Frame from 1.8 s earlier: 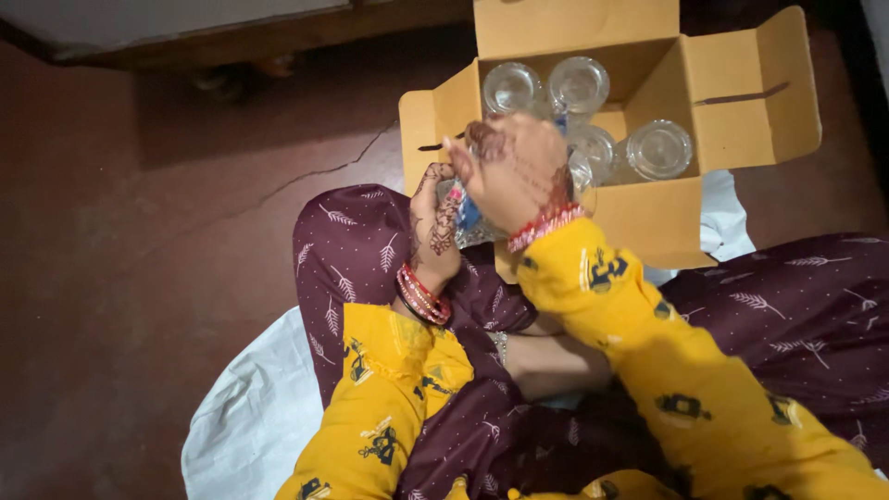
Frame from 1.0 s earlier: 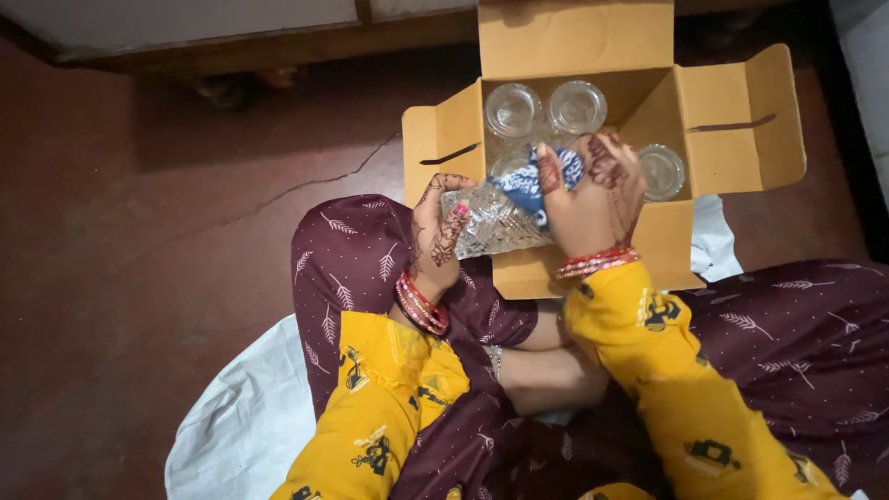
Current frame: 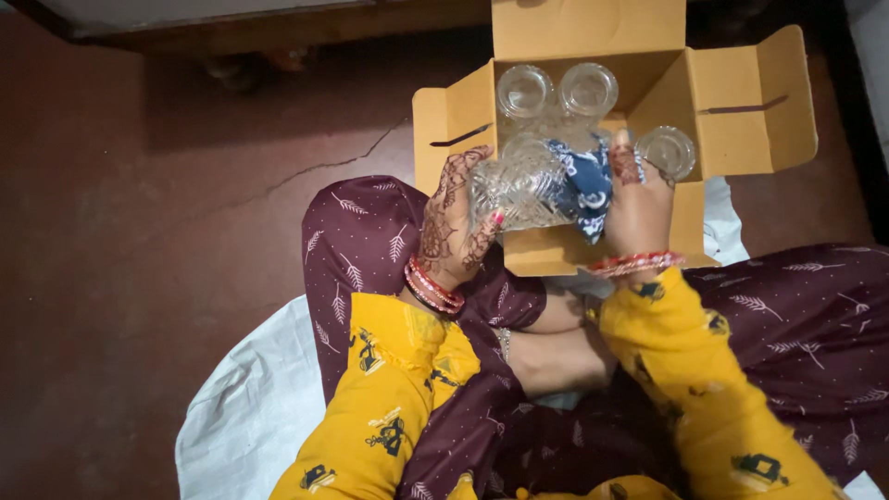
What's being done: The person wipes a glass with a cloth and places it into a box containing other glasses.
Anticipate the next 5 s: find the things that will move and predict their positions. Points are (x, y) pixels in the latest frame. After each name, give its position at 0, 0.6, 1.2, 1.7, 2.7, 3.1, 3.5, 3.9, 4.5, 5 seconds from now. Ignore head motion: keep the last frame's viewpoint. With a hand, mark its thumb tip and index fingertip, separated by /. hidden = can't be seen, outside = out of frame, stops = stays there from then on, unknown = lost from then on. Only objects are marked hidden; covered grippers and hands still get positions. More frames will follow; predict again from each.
patterned clear drinking glass: (525, 194) (501, 195) (519, 207) (505, 197) (534, 199) (512, 195) (523, 197) (494, 200) (489, 198) (508, 202)
blue and white patterned cloth: (583, 183) (560, 192) (581, 195) (567, 189) (516, 157) (553, 167) (544, 168) (501, 199) (522, 159) (535, 193)
left hand: (500, 212)/(482, 151) (457, 184)/(460, 164) (508, 220)/(472, 162) (475, 192)/(469, 168) (481, 192)/(465, 162) (489, 198)/(466, 163) (489, 197)/(467, 164) (509, 224)/(465, 168) (490, 202)/(454, 162) (491, 214)/(463, 164)
right hand: (621, 147)/(602, 175) (595, 171)/(596, 168) (616, 154)/(593, 182) (604, 156)/(591, 174) (477, 218)/(485, 170) (568, 181)/(576, 129) (510, 238)/(497, 187) (497, 153)/(496, 146) (499, 194)/(493, 160) (554, 177)/(555, 150)

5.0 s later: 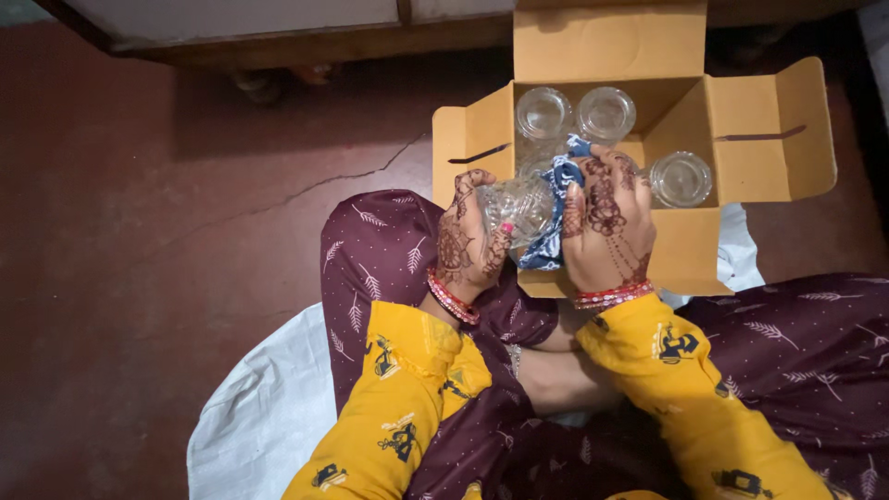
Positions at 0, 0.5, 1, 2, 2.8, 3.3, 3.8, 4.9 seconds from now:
patterned clear drinking glass: (531, 210) (532, 208) (530, 213) (533, 207) (558, 205) (534, 205) (546, 212) (546, 220)
blue and white patterned cloth: (558, 201) (561, 200) (561, 195) (569, 198) (574, 165) (549, 192) (580, 201) (587, 211)
left hand: (515, 220)/(487, 172) (510, 213)/(489, 174) (489, 210)/(489, 172) (515, 204)/(486, 167) (528, 233)/(504, 174) (523, 225)/(503, 183) (510, 208)/(505, 178) (517, 213)/(497, 199)
right hand: (578, 186)/(579, 160) (580, 176)/(582, 155) (568, 194)/(570, 163) (592, 185)/(587, 153) (513, 199)/(509, 173) (543, 185)/(540, 168) (593, 164)/(601, 155) (611, 174)/(609, 175)

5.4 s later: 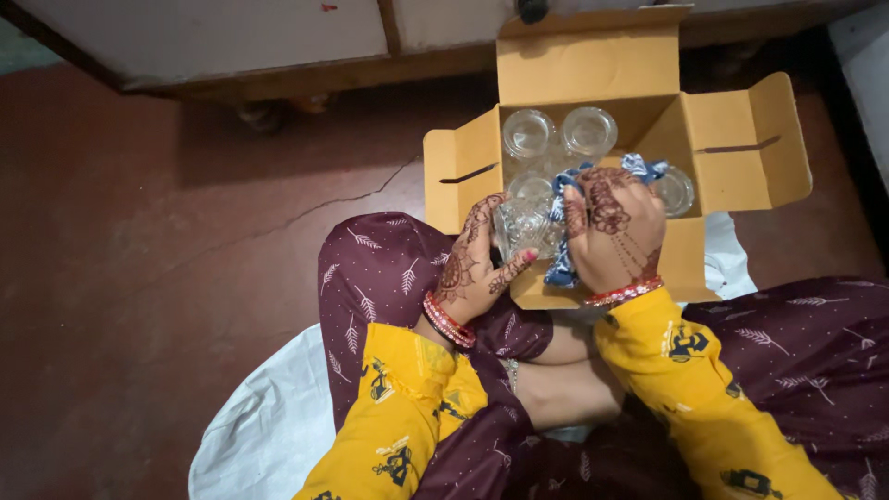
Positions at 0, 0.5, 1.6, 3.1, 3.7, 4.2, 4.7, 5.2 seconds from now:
patterned clear drinking glass: (542, 229) (556, 220) (548, 236) (560, 243) (543, 256) (539, 255) (516, 239) (511, 257)
blue and white patterned cloth: (567, 219) (559, 181) (574, 220) (546, 218) (589, 233) (585, 268) (567, 257) (537, 181)
left hand: (537, 252)/(505, 193) (515, 240)/(490, 186) (521, 257)/(509, 202) (531, 281)/(514, 208) (541, 277)/(522, 212) (540, 293)/(520, 206) (530, 278)/(515, 203) (525, 276)/(520, 210)
right hand: (568, 186)/(579, 181) (502, 195)/(507, 189) (574, 192)/(583, 198) (537, 222)/(540, 210) (586, 246)/(592, 223) (535, 299)/(557, 224) (536, 284)/(560, 237) (538, 209)/(532, 186)

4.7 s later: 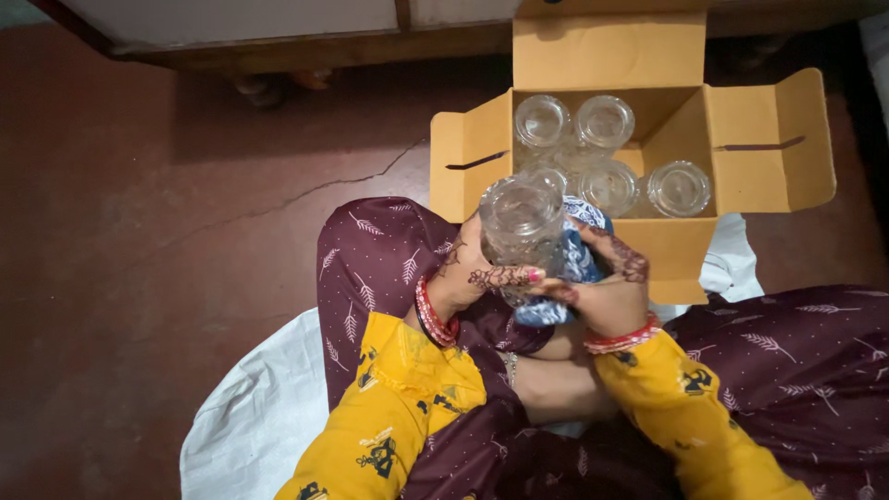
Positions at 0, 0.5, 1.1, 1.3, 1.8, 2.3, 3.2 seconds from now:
patterned clear drinking glass: (524, 236) (518, 254) (513, 266) (509, 250) (633, 163) (773, 83) (719, 98)
blue and white patterned cloth: (575, 257) (550, 177) (534, 200) (600, 223) (726, 221) (735, 225) (726, 210)
left hand: (536, 277)/(524, 198) (532, 275)/(528, 205) (519, 271)/(525, 224) (502, 240)/(509, 202) (658, 166)/(600, 75) (790, 116)/(763, 8) (719, 126)/(717, 51)
right hand: (542, 283)/(569, 235) (550, 208)/(544, 183) (608, 153)/(596, 183) (635, 169)/(624, 198) (740, 174)/(750, 144) (760, 163)/(797, 113) (742, 147)/(771, 82)

